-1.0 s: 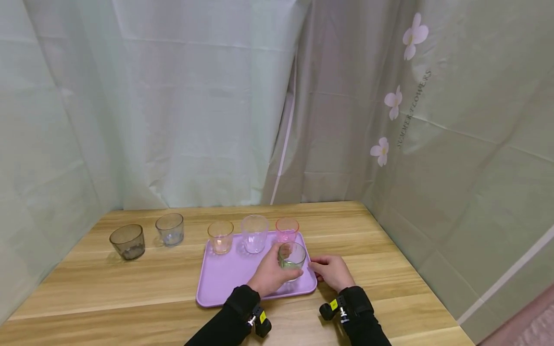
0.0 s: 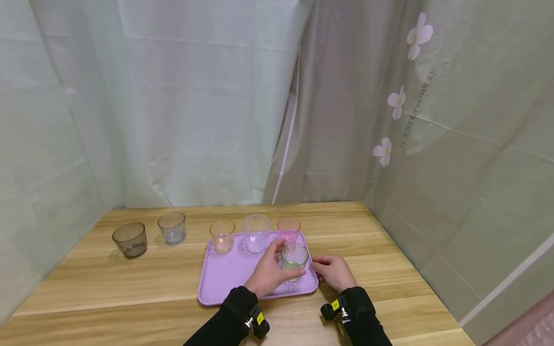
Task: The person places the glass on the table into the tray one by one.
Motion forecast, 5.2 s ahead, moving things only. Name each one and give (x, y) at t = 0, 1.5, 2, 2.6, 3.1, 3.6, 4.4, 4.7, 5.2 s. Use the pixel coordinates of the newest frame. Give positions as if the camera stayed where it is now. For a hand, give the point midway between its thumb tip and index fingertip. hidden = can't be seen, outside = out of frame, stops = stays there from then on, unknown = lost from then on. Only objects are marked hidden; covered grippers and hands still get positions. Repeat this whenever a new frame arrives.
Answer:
left hand: (285, 256) (230, 241) (195, 230) (171, 230) (146, 225) (120, 215) (108, 220) (108, 225) (112, 230)

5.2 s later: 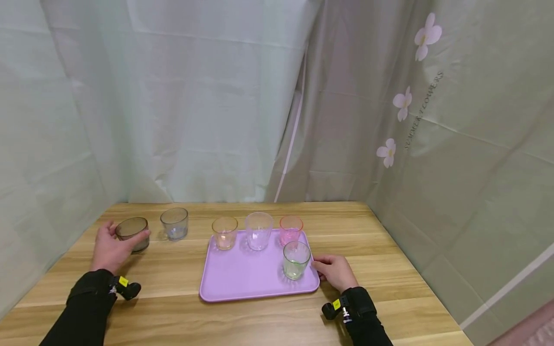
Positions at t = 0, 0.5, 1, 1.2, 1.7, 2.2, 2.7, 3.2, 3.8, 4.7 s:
dark smoky glass: (133, 235) (134, 235) (134, 234) (134, 234) (133, 234) (132, 230) (133, 223) (138, 218) (147, 215) (158, 212)
left hand: (114, 224) (119, 230) (122, 231) (122, 231) (120, 230) (120, 225) (121, 219) (126, 214) (137, 212) (150, 208)

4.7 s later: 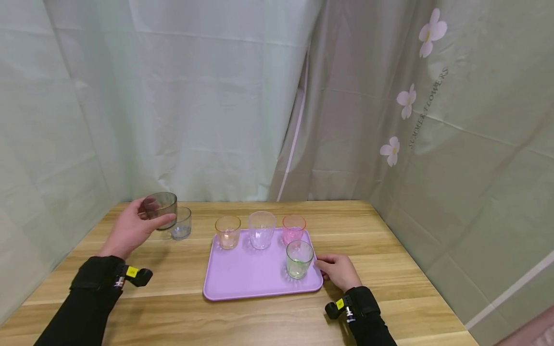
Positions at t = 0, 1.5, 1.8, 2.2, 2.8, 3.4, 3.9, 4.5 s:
dark smoky glass: (161, 211) (184, 210) (190, 212) (199, 215) (211, 220) (223, 225) (230, 228) (237, 234)
left hand: (153, 208) (177, 207) (183, 209) (193, 212) (205, 217) (217, 223) (224, 226) (232, 233)

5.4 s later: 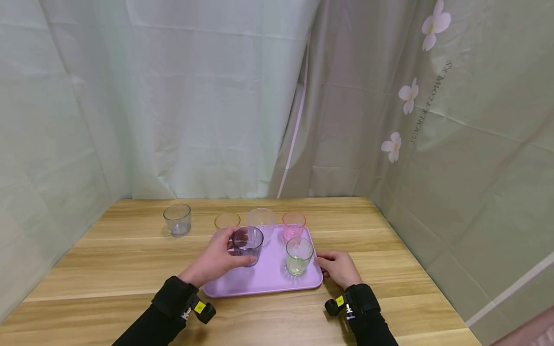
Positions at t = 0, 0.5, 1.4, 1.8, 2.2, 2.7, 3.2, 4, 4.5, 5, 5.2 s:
dark smoky glass: (248, 246) (254, 252) (261, 257) stops
left hand: (241, 247) (247, 254) (255, 259) (257, 260) (256, 259) (257, 259) (253, 253) (246, 247) (238, 243) (228, 237) (225, 235)

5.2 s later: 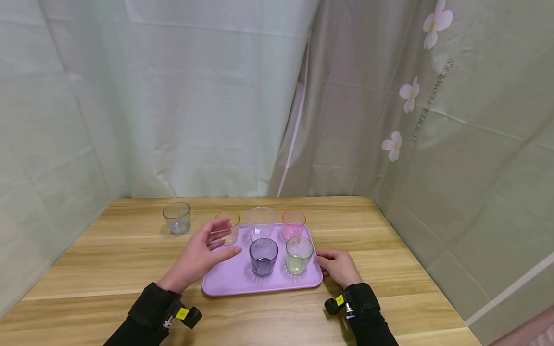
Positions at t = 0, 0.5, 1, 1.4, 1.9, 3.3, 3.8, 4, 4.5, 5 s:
left hand: (224, 234) (214, 227) (204, 219) (194, 217) (182, 214) (155, 203) (156, 201) (157, 201) (160, 203) (163, 207)

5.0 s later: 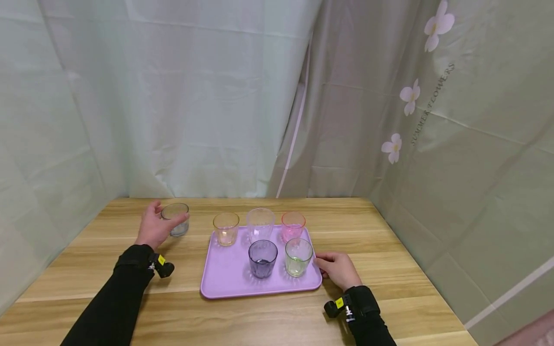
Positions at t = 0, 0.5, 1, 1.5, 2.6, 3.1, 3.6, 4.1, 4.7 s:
left hand: (161, 207) (163, 211) (165, 212) (164, 212) (165, 210) (168, 209) (170, 209) (172, 210) (175, 213)

